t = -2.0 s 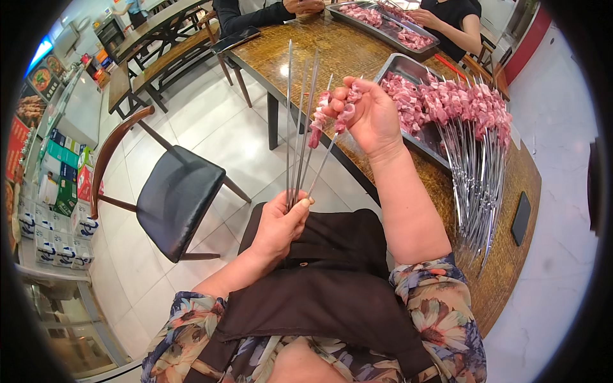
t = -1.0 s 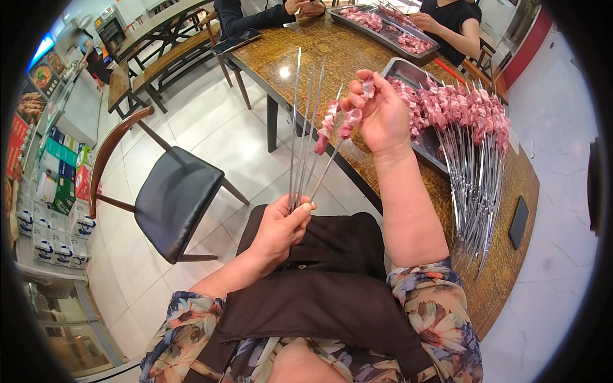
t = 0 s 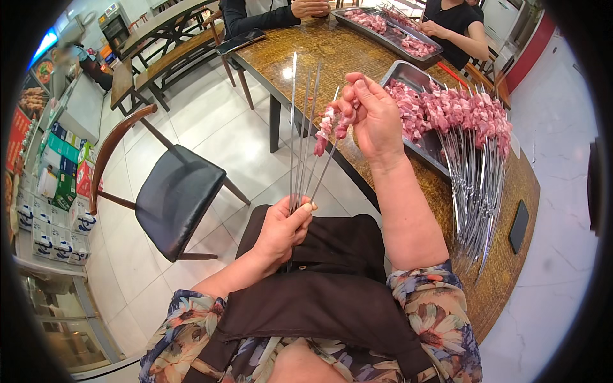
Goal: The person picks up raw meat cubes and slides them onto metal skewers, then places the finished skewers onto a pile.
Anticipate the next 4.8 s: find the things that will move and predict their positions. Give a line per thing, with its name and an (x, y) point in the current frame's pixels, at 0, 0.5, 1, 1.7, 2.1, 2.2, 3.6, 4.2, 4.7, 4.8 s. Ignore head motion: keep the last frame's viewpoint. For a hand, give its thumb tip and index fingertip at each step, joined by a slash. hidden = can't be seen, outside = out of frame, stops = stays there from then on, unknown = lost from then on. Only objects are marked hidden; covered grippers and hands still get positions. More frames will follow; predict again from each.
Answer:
bunch of metal skewers: (306, 160) (315, 161) (311, 159) (305, 150) (314, 156) (315, 156) (310, 155) (300, 157) (279, 148) (280, 149)
raw meat cube: (355, 100) (374, 99) (365, 93) (359, 90) (367, 91) (369, 92) (356, 86) (340, 90) (314, 84) (311, 85)
left hand: (310, 205)/(313, 207) (315, 208)/(318, 210) (313, 205)/(314, 208) (309, 201)/(312, 201) (315, 204)/(318, 206) (317, 204)/(320, 207) (318, 202)/(320, 202) (313, 202)/(315, 202) (298, 191)/(300, 188) (298, 191)/(300, 188)
right hand: (361, 80)/(349, 78) (381, 77)/(365, 70) (372, 88)/(368, 63) (371, 80)/(351, 82) (373, 80)/(360, 77) (375, 80)/(363, 77) (360, 85)/(344, 80) (344, 92)/(331, 96) (318, 103)/(303, 106) (308, 115)/(297, 115)

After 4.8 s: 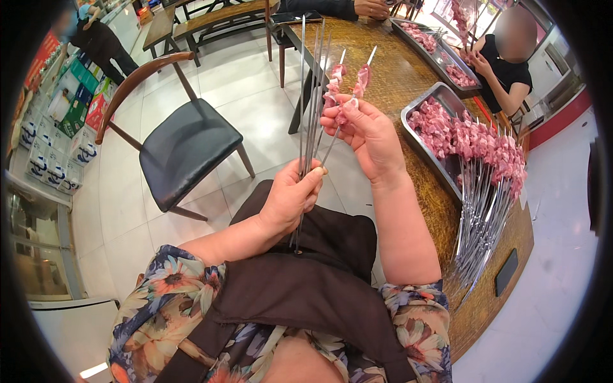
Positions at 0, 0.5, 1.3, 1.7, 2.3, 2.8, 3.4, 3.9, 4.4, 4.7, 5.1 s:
bunch of metal skewers: (315, 125) (314, 126) (326, 129) (337, 135) (335, 146) (313, 136) (327, 141) (331, 145) (333, 144) (332, 144) (339, 147)
raw meat cube: (363, 76) (361, 74) (366, 89) (367, 97) (382, 106) (349, 93) (364, 104) (370, 110) (373, 109) (372, 110) (381, 113)
raw meat cube: hidden hidden hidden hidden hidden hidden hidden hidden hidden (436, 137) (443, 121)
left hand: (321, 171)/(322, 169) (320, 170)/(323, 170) (322, 175)/(330, 179) (322, 175)/(331, 177) (317, 188)/(322, 191) (305, 174)/(310, 175) (313, 181)/(319, 181) (316, 183)/(323, 182) (318, 184)/(324, 184) (319, 185)/(324, 185) (324, 188)/(329, 188)
right hand: (354, 101)/(342, 98) (352, 103)/(340, 99) (390, 91)/(388, 90) (389, 98)/(381, 101) (447, 83)/(433, 75) (461, 110)/(460, 104) (429, 144)/(436, 147) (431, 153)/(437, 156) (437, 138)/(431, 126) (437, 139)/(439, 139) (450, 119)/(441, 116)

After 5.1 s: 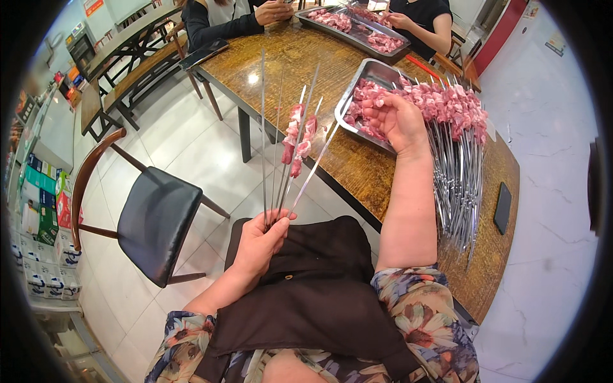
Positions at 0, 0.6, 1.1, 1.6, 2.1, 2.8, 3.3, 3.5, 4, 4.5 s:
bunch of metal skewers: (284, 175) (288, 178) (293, 177) (284, 176) (284, 176) (270, 164) (278, 170) stops
raw meat cube: (311, 124) (313, 128) (319, 129) (307, 130) (305, 132) (291, 114) (302, 127) (304, 133) stops
raw meat cube: (378, 101) (361, 98) (360, 94) (353, 93) (341, 97) (331, 87) (345, 94) (347, 89) (342, 92) (333, 97)
left hand: (287, 221)/(292, 217) (290, 223)/(295, 219) (294, 224)/(297, 220) (289, 221)/(292, 218) (289, 221)/(292, 217) (279, 210)/(283, 208) (281, 219)/(284, 217) stops
right hand: (384, 97)/(374, 97) (370, 101)/(357, 89) (365, 92)/(356, 78) (362, 91)/(344, 79) (347, 92)/(333, 80) (359, 82)/(341, 89) (354, 85)/(335, 92) (355, 83)/(337, 88) (350, 84)/(332, 91) (339, 89)/(323, 98)

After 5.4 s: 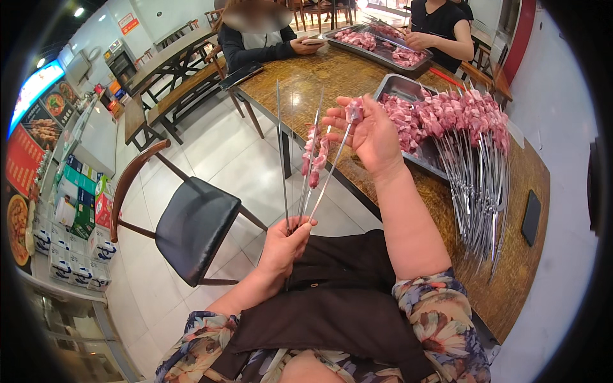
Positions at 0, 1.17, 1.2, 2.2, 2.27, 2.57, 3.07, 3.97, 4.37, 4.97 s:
left hand: (310, 225)/(314, 224) (304, 220)/(308, 217) (303, 219)/(307, 217) (299, 224)/(302, 222) (300, 224)/(303, 222) (304, 225)/(308, 224) stops
right hand: (364, 96)/(341, 104) (381, 90)/(350, 105) (380, 89)/(351, 107) (355, 109)/(351, 119) (359, 106)/(353, 116) (370, 99)/(359, 109) (364, 100)/(352, 109) (368, 104)/(347, 104) (366, 98)/(346, 110) (360, 105)/(349, 116)

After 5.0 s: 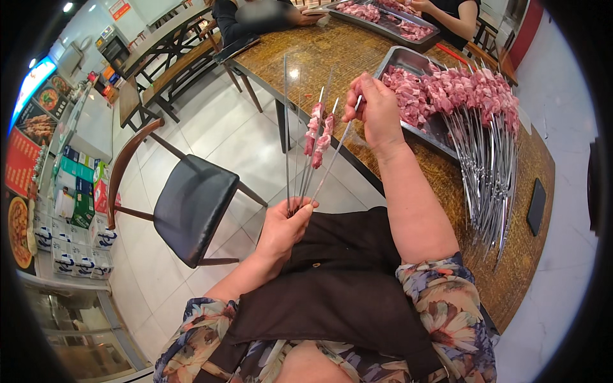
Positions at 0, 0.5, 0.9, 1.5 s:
right hand: (366, 75)/(353, 87) (360, 81)/(348, 96) (357, 82)/(345, 99) (370, 79)/(355, 88)

